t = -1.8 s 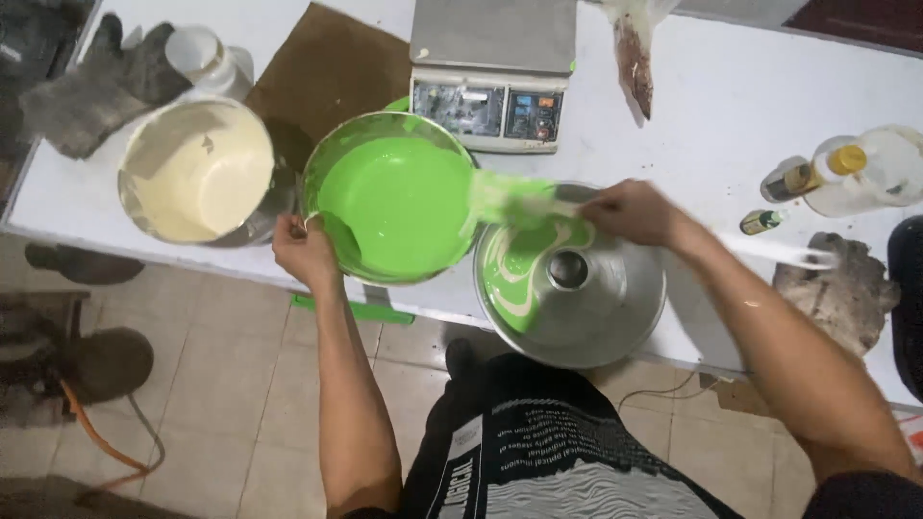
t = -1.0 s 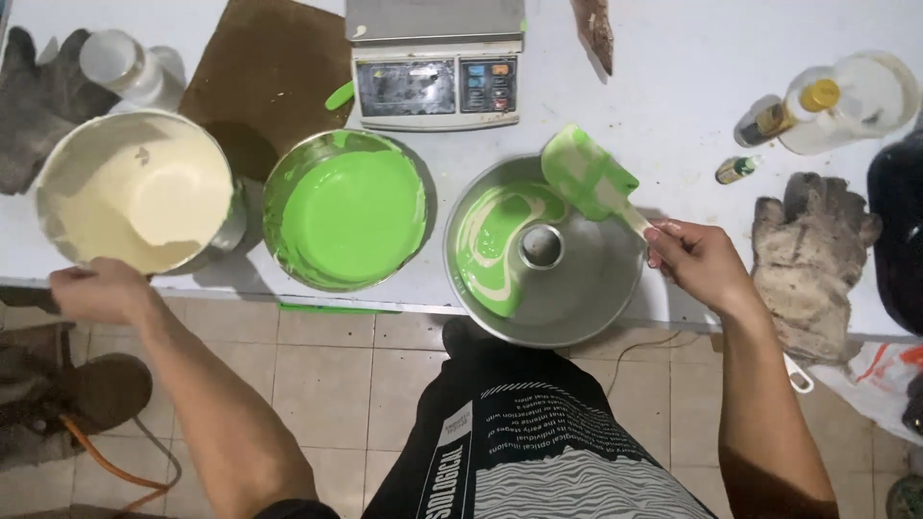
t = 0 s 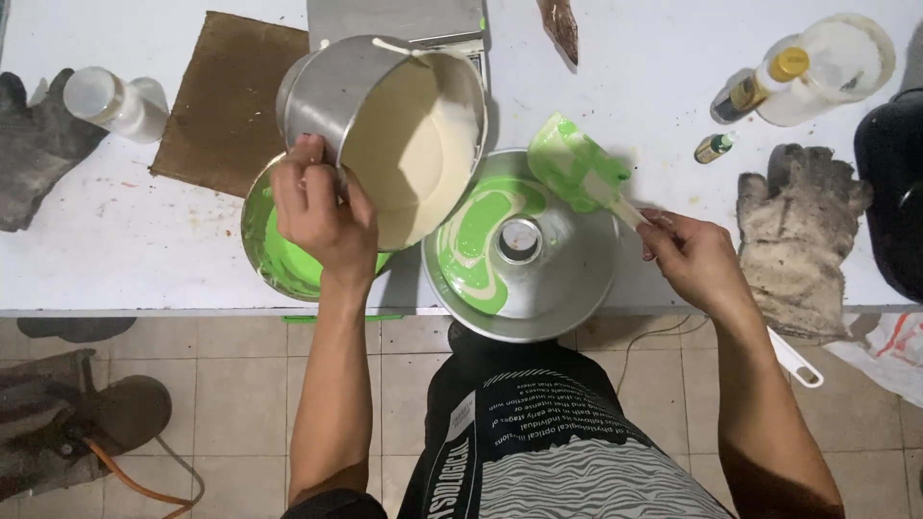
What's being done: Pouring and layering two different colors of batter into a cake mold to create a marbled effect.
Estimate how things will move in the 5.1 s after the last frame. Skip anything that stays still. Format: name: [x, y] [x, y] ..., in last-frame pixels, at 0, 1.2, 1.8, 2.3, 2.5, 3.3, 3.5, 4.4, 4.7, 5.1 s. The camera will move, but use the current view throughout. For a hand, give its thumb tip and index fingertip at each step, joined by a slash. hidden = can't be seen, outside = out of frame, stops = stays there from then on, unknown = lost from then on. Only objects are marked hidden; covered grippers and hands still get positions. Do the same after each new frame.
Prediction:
metal pot of cream batter: [387, 140] [422, 141] [422, 142] [419, 140] [417, 140] [378, 123] [293, 135] [122, 217] stops
metal bowl of green batter: [306, 234] [306, 234] [306, 234] [306, 234] [306, 234] [306, 234] [306, 234] [306, 234] [287, 220] [276, 189]
long white-handled spatula: [652, 234] [653, 243] [654, 244] [656, 241] [667, 230] [646, 202] [663, 191] [649, 218] stops
left hand: [323, 168]/[334, 185] [376, 159]/[386, 185] [376, 158]/[386, 184] [373, 157]/[383, 183] [369, 156]/[380, 183] [280, 161]/[280, 164] [214, 193]/[212, 207] [193, 280]/[205, 289] [257, 251]/[252, 255] [256, 197]/[251, 200]
right hand: [646, 227]/[647, 245] [644, 237]/[645, 227] [646, 239]/[645, 227] [642, 235]/[643, 218] [639, 225]/[638, 207] [597, 208]/[588, 204] [597, 197]/[587, 202] [615, 214]/[594, 199] [608, 217]/[590, 200] [609, 215]/[604, 206]

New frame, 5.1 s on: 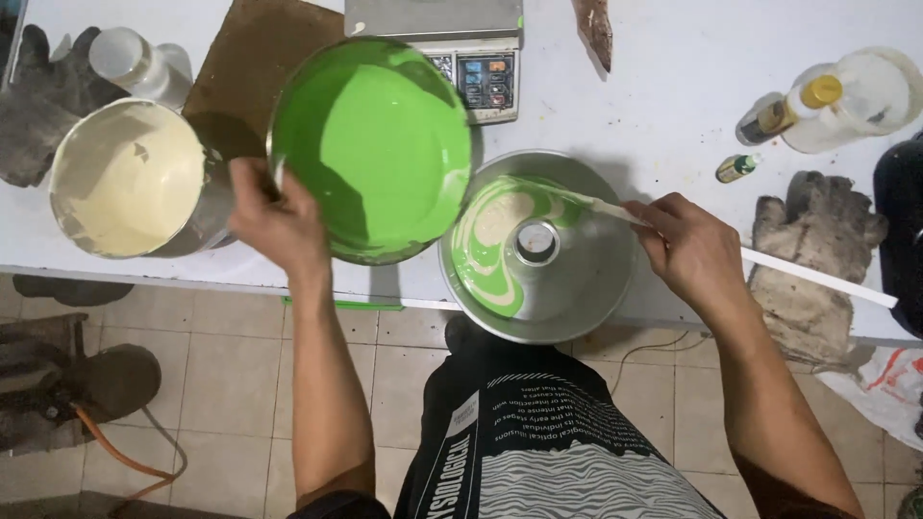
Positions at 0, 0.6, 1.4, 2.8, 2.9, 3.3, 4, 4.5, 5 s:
metal pot of cream batter: [138, 179] [138, 179] [138, 179] [138, 179] [138, 179] [138, 176] [399, 117] [472, 123] [480, 121]
metal bowl of green batter: [369, 151] [463, 130] [465, 113] [317, 185] [312, 185] [342, 183] stops
long white-handled spatula: [678, 232] [693, 251] [692, 249] [682, 223] [678, 224] [678, 236] [686, 248] stops
left hand: [282, 172]/[278, 174] [341, 136]/[341, 141] [352, 120]/[351, 125] [291, 239]/[288, 252] [279, 235]/[277, 251] [113, 267]/[109, 260] [302, 122]/[306, 91] [423, 124]/[423, 150] [438, 131]/[436, 158]
right hand: [635, 222]/[628, 213] [653, 239]/[649, 225] [651, 236]/[647, 223] [637, 219]/[625, 206] [640, 220]/[626, 202] [638, 229]/[629, 210] [651, 237]/[642, 217] [655, 242]/[652, 228] [649, 240]/[645, 227]

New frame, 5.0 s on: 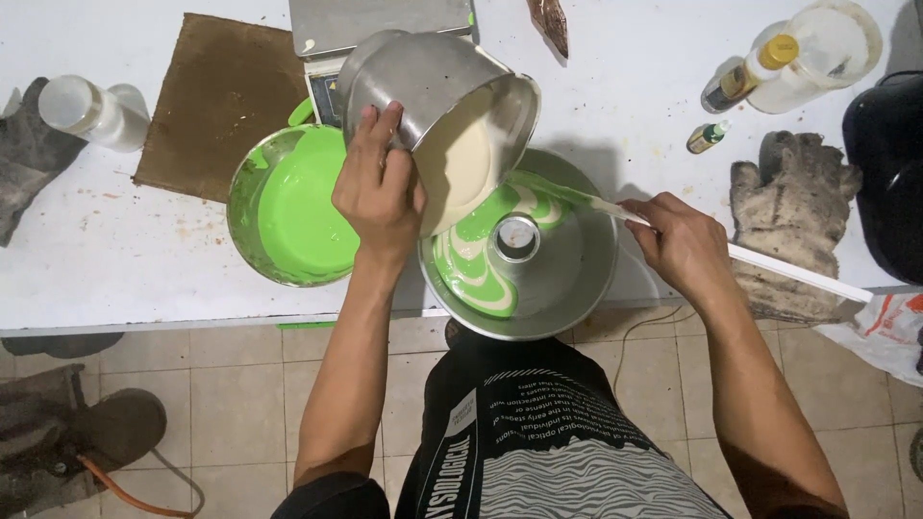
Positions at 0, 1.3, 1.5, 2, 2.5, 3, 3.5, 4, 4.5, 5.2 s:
metal pot of cream batter: [440, 127] [444, 119] [444, 117] [446, 116] [445, 112] [163, 146] [93, 252] [96, 236] stops
metal bowl of green batter: [303, 205] [303, 205] [303, 205] [303, 205] [303, 205] [303, 205] [303, 205] [302, 205] [267, 153] [429, 115]
long white-handled spatula: [672, 229] [678, 224] [688, 215] [691, 205] [676, 204] [666, 209] [674, 224] [673, 239] [679, 242] [688, 248]
left hand: [399, 142]/[402, 168] [385, 135]/[398, 162] [384, 132]/[396, 161] [386, 128]/[397, 158] [376, 124]/[386, 122] [90, 239]/[102, 250] [84, 339]/[84, 348] [274, 263]/[263, 270] [207, 193]/[214, 204] [343, 129]/[346, 136]
right hand: [629, 222]/[624, 209] [642, 219]/[632, 200] [652, 209]/[640, 191] [655, 196]/[642, 182] [630, 203]/[617, 185] [608, 200]/[593, 193] [621, 218]/[614, 200] [624, 229]/[618, 215] [636, 231]/[626, 214] [648, 234]/[636, 218]

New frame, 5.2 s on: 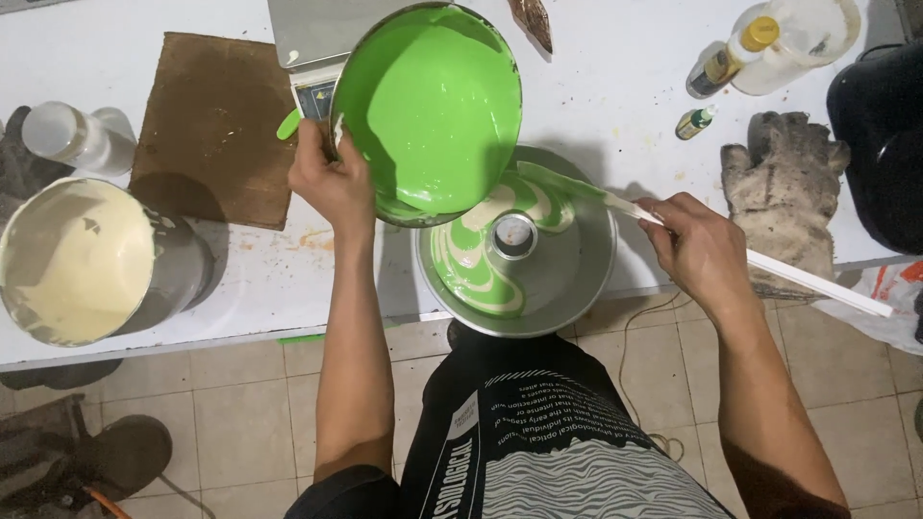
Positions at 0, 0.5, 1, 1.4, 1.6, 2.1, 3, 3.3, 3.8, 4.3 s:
metal pot of cream batter: [94, 261] [94, 261] [94, 261] [94, 261] [94, 261] [94, 261] [66, 266] [141, 178] [436, 101] [460, 96]
metal bowl of green batter: [425, 115] [431, 105] [432, 105] [411, 106] [403, 105] [289, 190] [297, 209] stops
long white-handled spatula: [687, 232] [687, 231] [688, 222] [683, 190] [664, 199] [663, 208] [646, 217] [663, 233] [668, 243] [676, 245]
left hand: [335, 138]/[338, 144] [335, 126]/[339, 125] [331, 122]/[336, 124] [317, 130]/[317, 137] [314, 146]/[314, 154] [260, 255]/[258, 271] [1, 338]/outside [28, 246]/[28, 238] [359, 112]/[364, 147] [389, 118]/[400, 151]
right hand: [646, 221]/[633, 206] [646, 220]/[635, 206] [650, 215]/[640, 201] [639, 184]/[630, 177] [609, 197]/[603, 192] [610, 206]/[599, 196] [616, 220]/[603, 199] [618, 223]/[610, 204] [628, 229]/[621, 212] [635, 230]/[630, 211]

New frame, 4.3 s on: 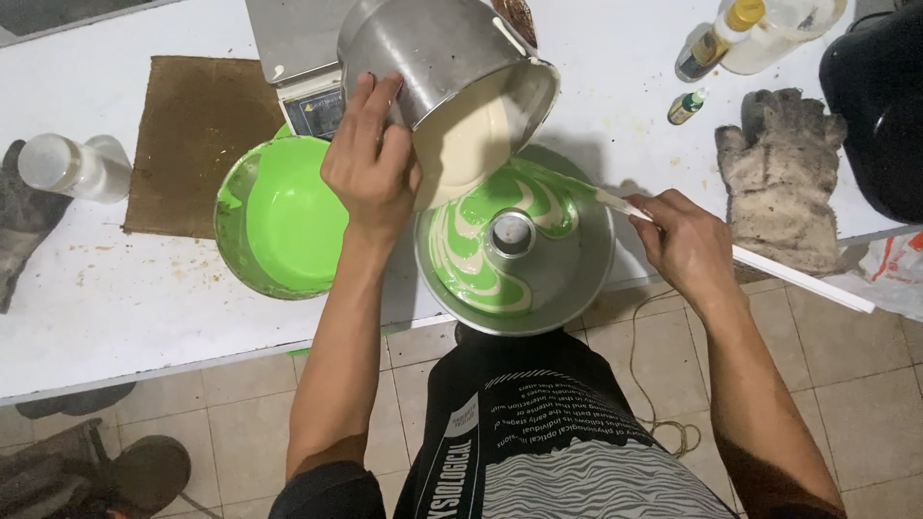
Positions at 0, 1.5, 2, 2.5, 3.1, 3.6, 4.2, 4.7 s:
metal pot of cream batter: [448, 95] [466, 94] [458, 93] [124, 143] [103, 292] [102, 284] stops
metal bowl of green batter: [293, 218] [293, 218] [293, 218] [293, 218] [293, 218] [292, 226] [394, 129] [478, 98]
long white-handled spatula: [678, 229] [690, 221] [684, 209] [688, 211] [680, 236] [671, 222] [695, 208] [702, 225]
left hand: [379, 122]/[392, 155] [390, 113]/[402, 143] [371, 100]/[381, 100] [46, 247]/[52, 254] [73, 380]/[69, 391] [256, 280]/[245, 283] [272, 156]/[274, 162] [352, 107]/[354, 119]
right hand: [635, 217]/[629, 199] [650, 212]/[642, 196] [632, 197]/[620, 188] [621, 201]/[608, 192] [627, 222]/[619, 208] [633, 218]/[625, 202] [651, 203]/[642, 184] [654, 214]/[648, 198]

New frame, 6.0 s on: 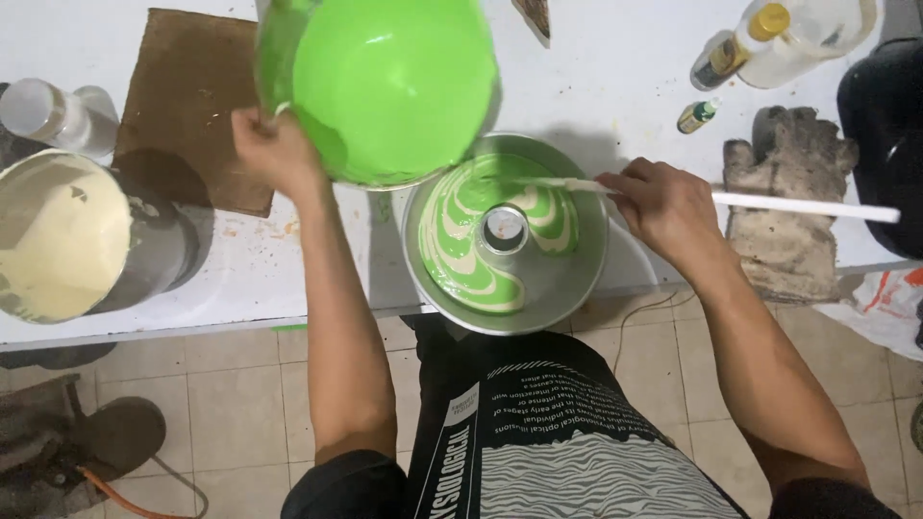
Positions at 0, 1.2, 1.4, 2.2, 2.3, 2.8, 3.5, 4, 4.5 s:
metal pot of cream batter: [75, 236] [55, 244] [95, 227] [469, 75] [473, 75] stops
metal bowl of green batter: [376, 78] [275, 190] stops
long white-handled spatula: [672, 195] [664, 214] [665, 218] [693, 237] [692, 237] [688, 232] [693, 233] stops
left hand: [281, 121]/[270, 124] outside unknown
right hand: [611, 189]/[600, 181] [623, 207]/[615, 190] [624, 208]/[616, 190] [650, 221]/[644, 202] [649, 220]/[643, 202] [641, 217]/[635, 199] [645, 216]/[639, 199] stops

